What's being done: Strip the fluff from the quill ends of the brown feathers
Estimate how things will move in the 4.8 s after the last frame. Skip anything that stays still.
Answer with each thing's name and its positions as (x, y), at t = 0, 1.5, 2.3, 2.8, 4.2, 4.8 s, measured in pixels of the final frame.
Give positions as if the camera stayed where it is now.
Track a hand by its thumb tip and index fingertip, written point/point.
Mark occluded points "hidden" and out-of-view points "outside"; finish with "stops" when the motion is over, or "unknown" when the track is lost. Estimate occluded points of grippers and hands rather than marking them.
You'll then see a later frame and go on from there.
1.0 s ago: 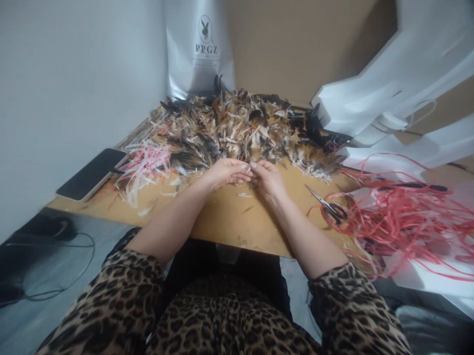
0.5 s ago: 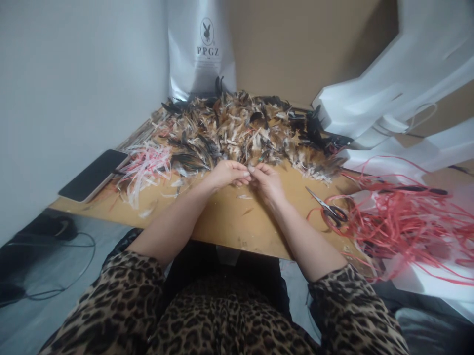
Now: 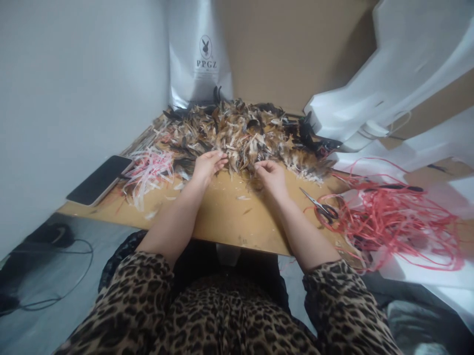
small bunch of brown feathers: (227, 150) (241, 159) (241, 162) (241, 163) (244, 164) (247, 165)
left hand: (223, 153)/(222, 154) (240, 167)/(239, 164) (240, 166)/(239, 164) (240, 167)/(239, 166) (244, 171)/(244, 170) (247, 174)/(246, 174)
right hand: (256, 166)/(255, 167) (252, 172)/(244, 163) (250, 190)/(253, 191) (254, 170)/(255, 172) (248, 169)/(253, 172) (247, 170)/(251, 173)

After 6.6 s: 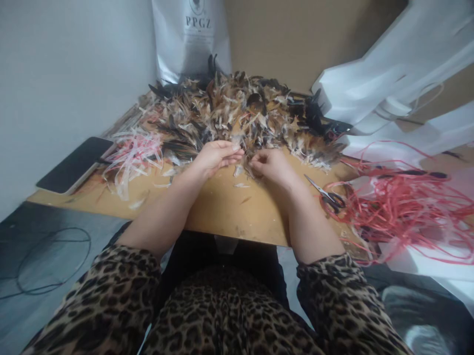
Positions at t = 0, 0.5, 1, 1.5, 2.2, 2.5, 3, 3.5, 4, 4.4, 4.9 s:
small bunch of brown feathers: (238, 138) (238, 138) (242, 143) (243, 145) (243, 142) (242, 142) (246, 144) (246, 144) (243, 138) (249, 142) (250, 144)
left hand: (241, 148)/(240, 150) (240, 148)/(239, 150) (244, 151)/(244, 152) (246, 153)/(246, 155) (245, 151)/(242, 152) (245, 151)/(242, 151) (247, 152)/(244, 154) (248, 153)/(245, 155) (244, 150)/(239, 149) (248, 154)/(245, 154) (248, 157)/(248, 159)
right hand: (251, 164)/(251, 165) (254, 168)/(255, 169) (251, 151)/(254, 152) (249, 153)/(251, 153) (242, 160)/(247, 148) (247, 164)/(250, 151) (245, 162)/(248, 152) (243, 154)/(250, 154) (253, 167)/(254, 165) (250, 149)/(254, 154) (246, 151)/(250, 154)

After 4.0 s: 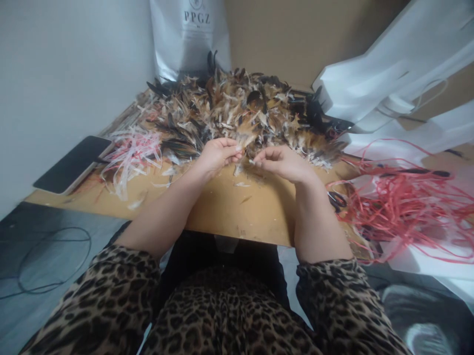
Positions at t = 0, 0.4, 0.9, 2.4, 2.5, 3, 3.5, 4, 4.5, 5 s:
small bunch of brown feathers: (243, 137) (249, 141) (250, 143) (233, 129) (236, 130) (240, 132) (253, 142) (248, 139) stops
brown feather with pale fluff: hidden hidden hidden (253, 145) (252, 144) (249, 151) (249, 165) (258, 140) hidden hidden
left hand: (244, 148)/(239, 148) (249, 153)/(245, 153) (249, 156)/(249, 158) (238, 142)/(237, 142) (240, 145)/(238, 143) (241, 146)/(238, 148) (248, 158)/(243, 157) (246, 152)/(245, 153) stops
right hand: (254, 166)/(255, 165) (250, 148)/(255, 153) (246, 150)/(251, 153) (260, 140)/(262, 142) (262, 139)/(264, 142) (261, 146)/(259, 142) (247, 168)/(253, 170) (251, 145)/(260, 154) (248, 146)/(255, 155) (247, 147)/(253, 155)

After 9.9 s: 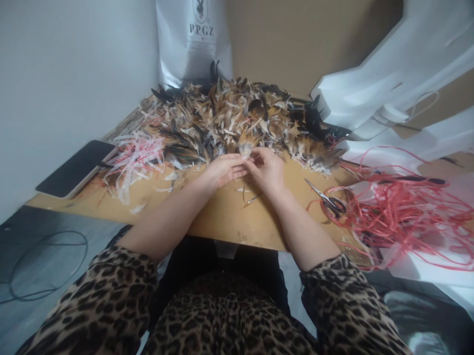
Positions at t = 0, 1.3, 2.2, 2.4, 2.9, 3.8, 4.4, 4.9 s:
small bunch of brown feathers: (245, 145) (244, 141) (230, 133) (226, 130) (229, 130) (241, 142) (232, 133) (244, 141)
left hand: (248, 158)/(250, 158) (248, 153)/(246, 155) (233, 142)/(233, 144) (230, 141)/(230, 143) (232, 142)/(232, 143) (244, 152)/(239, 156) (234, 146)/(232, 147) (247, 154)/(245, 158)
right hand: (247, 161)/(247, 155) (256, 149)/(256, 147) (249, 145)/(253, 145) (245, 139)/(249, 138) (255, 152)/(251, 152) (258, 163)/(253, 162) (260, 141)/(261, 142) (248, 147)/(254, 154)

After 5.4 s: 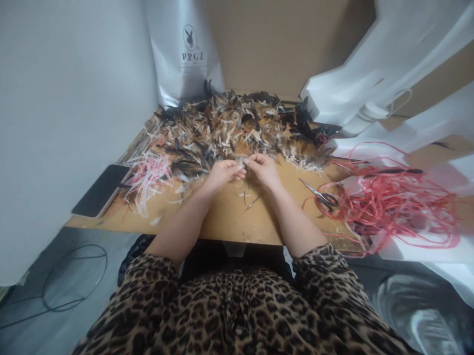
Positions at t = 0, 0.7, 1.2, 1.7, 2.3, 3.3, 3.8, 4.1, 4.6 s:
small bunch of brown feathers: (242, 156) (224, 147) (231, 150) (243, 159) (237, 154) (239, 156) (235, 155) (227, 151) (235, 155)
left hand: (244, 166)/(243, 169) (229, 154)/(228, 157) (235, 159)/(234, 160) (245, 173)/(246, 173) (240, 166)/(242, 166) (241, 169)/(241, 170) (240, 167)/(239, 170) (231, 162)/(232, 161) (239, 166)/(241, 166)
right hand: (244, 160)/(248, 163) (242, 160)/(239, 154) (264, 147)/(266, 148) (261, 148)/(264, 148) (243, 160)/(245, 163) (244, 158)/(248, 162) (258, 150)/(261, 153) (268, 146)/(269, 147) (247, 157)/(249, 161)

